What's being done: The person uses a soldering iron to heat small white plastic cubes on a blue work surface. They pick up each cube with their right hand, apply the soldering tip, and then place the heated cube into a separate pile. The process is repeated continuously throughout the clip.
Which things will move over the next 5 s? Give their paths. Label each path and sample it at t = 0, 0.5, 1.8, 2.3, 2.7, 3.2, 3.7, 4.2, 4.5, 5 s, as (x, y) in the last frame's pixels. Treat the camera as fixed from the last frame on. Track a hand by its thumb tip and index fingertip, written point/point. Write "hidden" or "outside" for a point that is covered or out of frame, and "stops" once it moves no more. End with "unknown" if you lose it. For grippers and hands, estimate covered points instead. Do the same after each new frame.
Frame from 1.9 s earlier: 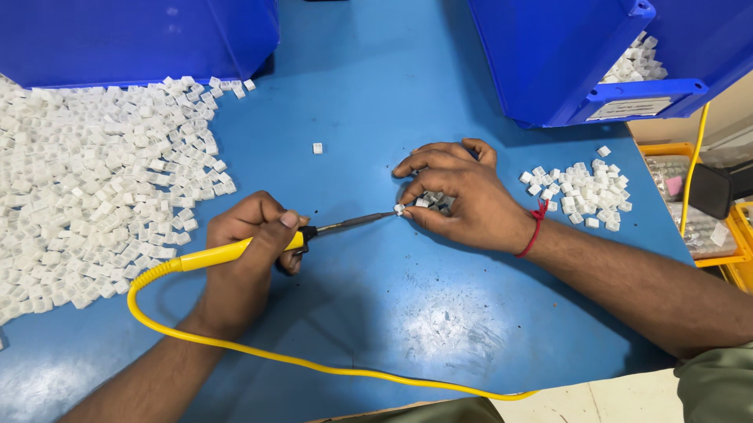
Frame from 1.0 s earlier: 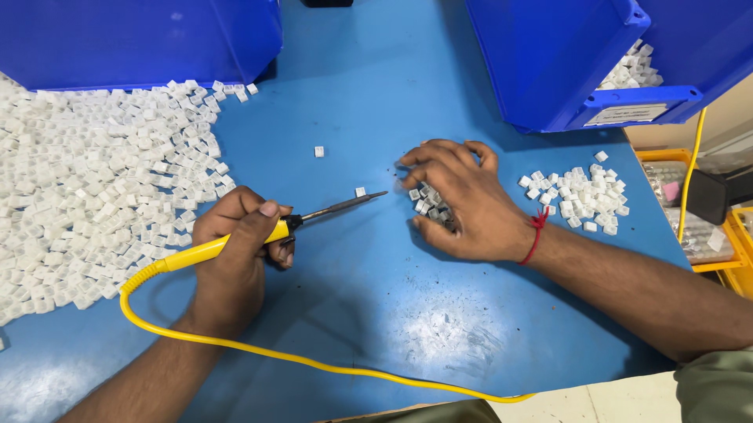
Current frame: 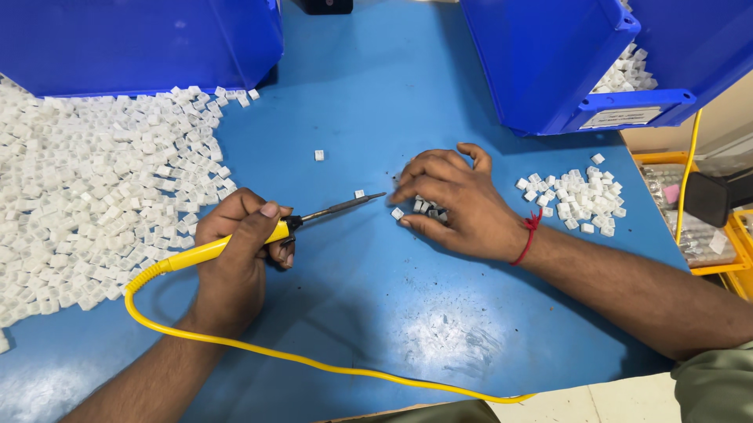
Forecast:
yellow soldering iron: (273, 231) (286, 242) (279, 238) (291, 243) (281, 237) (271, 228) (280, 234) (294, 240) (292, 242) (279, 232)
small white plastic cube: (398, 214) (399, 212) (398, 213) (397, 213) (397, 213) (339, 158) stops
left hand: (268, 210)/(279, 226) (292, 219)/(293, 241) (280, 215)/(284, 234) (296, 217)/(298, 238) (282, 212)/(284, 233) (267, 206)/(278, 220) (283, 211)/(290, 229) (300, 220)/(303, 237) (302, 221)/(302, 239) (282, 209)/(286, 229)

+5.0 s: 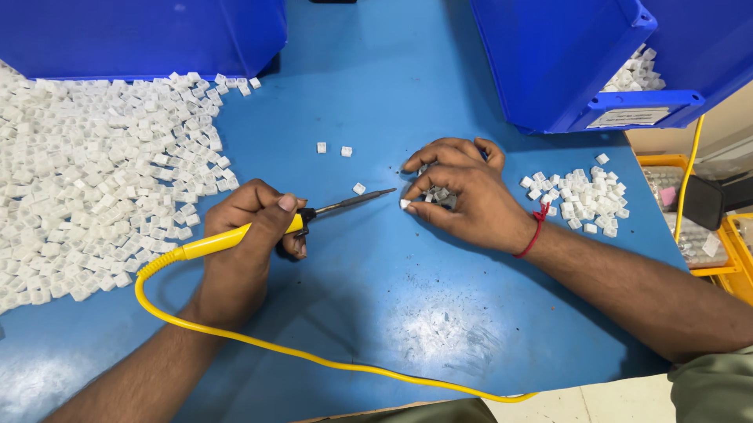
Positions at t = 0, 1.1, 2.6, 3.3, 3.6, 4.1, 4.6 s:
small white plastic cube: (405, 204) (405, 204) (357, 125) stops
small white plastic cube: hidden hidden (399, 181) (403, 202) stops
left hand: (288, 201)/(291, 221) (303, 212)/(302, 234) (273, 195)/(283, 211) (286, 205)/(289, 226) (298, 209)/(300, 227) (293, 205)/(295, 227) (280, 197)/(286, 216)
right hand: (409, 216)/(411, 208) (413, 214)/(408, 207) (410, 216)/(397, 180) (413, 212)/(409, 203) stops

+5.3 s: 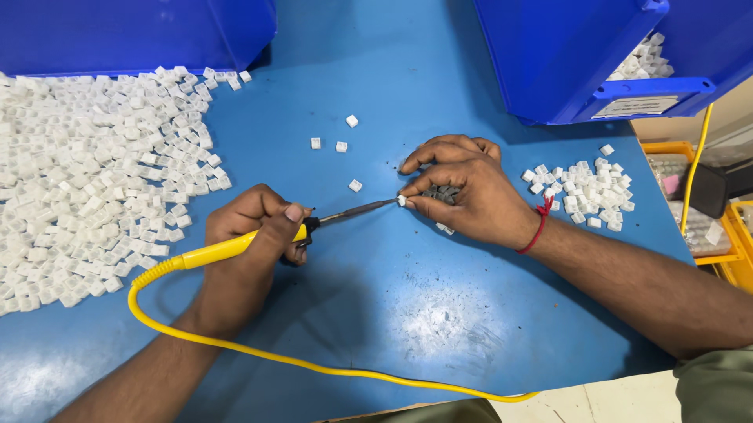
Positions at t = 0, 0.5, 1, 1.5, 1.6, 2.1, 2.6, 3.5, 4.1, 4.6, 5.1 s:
yellow soldering iron: (288, 234) (278, 228) (272, 222) (273, 221) (275, 223) (290, 237) (277, 225) (287, 235) (288, 233) (273, 222) (271, 221)
small white plastic cube: (402, 201) (401, 201) (354, 163) stops
small white plastic cube: hidden hidden (419, 192) (403, 200) (402, 201) (403, 200) (404, 200) (404, 203) (404, 200) (367, 198) (367, 198)
small white plastic cube: hidden hidden hidden hidden hidden hidden hidden hidden hidden (430, 178) (405, 206)
left hand: (295, 208)/(296, 231) (283, 204)/(287, 226) (270, 199)/(281, 218) (273, 198)/(283, 216) (277, 200)/(284, 220) (297, 212)/(302, 230) (279, 202)/(288, 221) (291, 212)/(297, 229) (291, 208)/(294, 229) (271, 198)/(282, 217) (270, 199)/(282, 213)
right hand: (411, 210)/(405, 203) (410, 214)/(407, 199) (418, 201)/(420, 190) (413, 210)/(401, 198) (413, 211)/(404, 202) (413, 209)/(406, 203) (409, 215)/(413, 201) (411, 213)/(408, 207) (411, 213)/(410, 203) (432, 197)/(424, 174) (410, 218)/(407, 205)

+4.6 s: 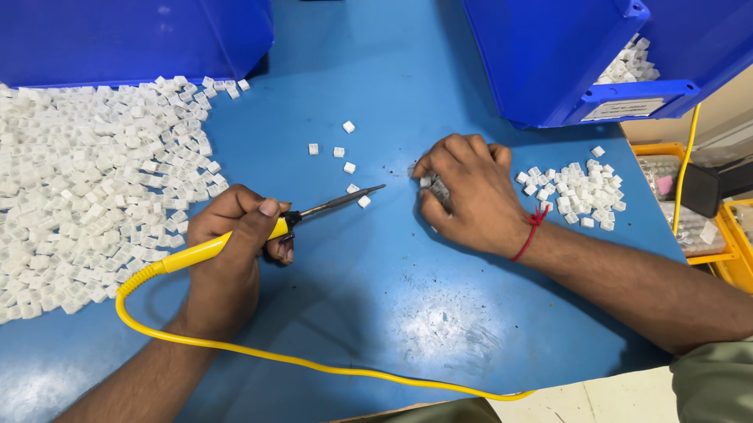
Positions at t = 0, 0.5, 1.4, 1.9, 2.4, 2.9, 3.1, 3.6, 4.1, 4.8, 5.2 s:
yellow soldering iron: (271, 229) (269, 227) (287, 247) (272, 232) (282, 242) (288, 246) (283, 239) (276, 233) (281, 236) (293, 240) (283, 234)
small white plastic cube: (425, 182) (401, 210) (401, 210) (399, 211) (400, 210) (400, 209) (399, 209) (360, 181) stops
left hand: (268, 205)/(279, 223) (267, 206)/(279, 219) (297, 225)/(299, 242) (272, 208)/(280, 227) (286, 217)/(291, 236) (295, 223)/(298, 238) (287, 217)/(292, 233) (277, 211)/(283, 227) (283, 213)/(290, 230) (300, 219)/(306, 230) (286, 212)/(294, 226)
right hand: (427, 201)/(419, 178) (406, 222)/(402, 209) (410, 219)/(406, 210) (407, 222)/(411, 212) (412, 219)/(405, 209) (411, 218)/(406, 210) (408, 220)/(406, 205) (420, 214)/(424, 199) (411, 217)/(407, 206) (412, 215)/(410, 214) (410, 219)/(413, 208)

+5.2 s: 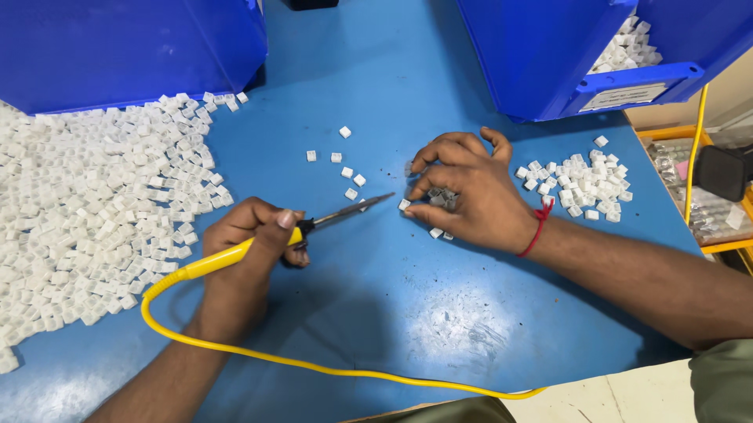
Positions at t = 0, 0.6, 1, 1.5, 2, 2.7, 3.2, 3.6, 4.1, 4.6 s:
yellow soldering iron: (286, 237) (283, 238) (291, 247) (288, 244) (281, 242) (276, 239) (274, 239) (290, 250) (299, 251) (288, 246)
small white plastic cube: (405, 204) (402, 208) (404, 207) (406, 208) (383, 207) stops
small white plastic cube: hidden hidden hidden hidden hidden (422, 198) (408, 209) stops
handful of small white cubes: (442, 197) (442, 197) (442, 197) (442, 197) (455, 188) (447, 196) stops
left hand: (288, 216)/(297, 229) (283, 214)/(291, 228) (294, 224)/(298, 242) (287, 224)/(294, 236) (276, 220)/(286, 233) (274, 217)/(282, 231) (267, 216)/(278, 230) (291, 226)/(298, 238) (305, 231)/(307, 243) (290, 225)/(297, 237)
right hand: (413, 217)/(415, 206) (412, 218)/(407, 212) (413, 218)/(410, 214) (416, 221)/(414, 208) (443, 193)/(434, 184) (426, 208)/(422, 200) (415, 214)/(400, 197) (416, 216)/(412, 211) stops

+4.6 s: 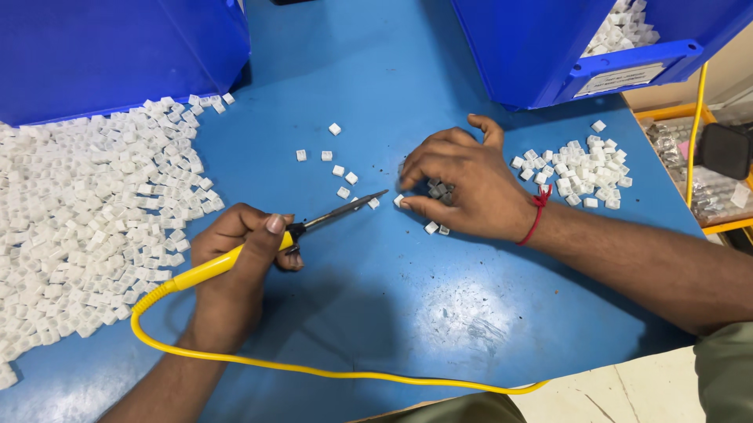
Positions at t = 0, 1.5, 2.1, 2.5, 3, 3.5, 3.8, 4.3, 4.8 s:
yellow soldering iron: (277, 242) (273, 235) (269, 231) (272, 230) (288, 244) (295, 245) (288, 240) (285, 236) (291, 244)
small white plastic cube: (400, 201) (396, 194) (365, 177) stops
small white plastic cube: (432, 228) (432, 228) (420, 218) (414, 213) (404, 198) stops
left hand: (277, 221)/(285, 233) (272, 213)/(283, 226) (268, 210)/(276, 222) (270, 210)/(281, 221) (290, 223)/(297, 234) (302, 227)/(306, 238) (292, 220)/(298, 232) (277, 214)/(292, 223) (287, 222)/(297, 236)
right hand: (405, 209)/(407, 196) (401, 211)/(401, 191) (434, 223)/(429, 210) (422, 223)/(416, 208) (413, 207)/(414, 202) (413, 207)/(415, 203) (409, 204)/(414, 199) (406, 211)/(411, 201) (408, 205)/(408, 201)

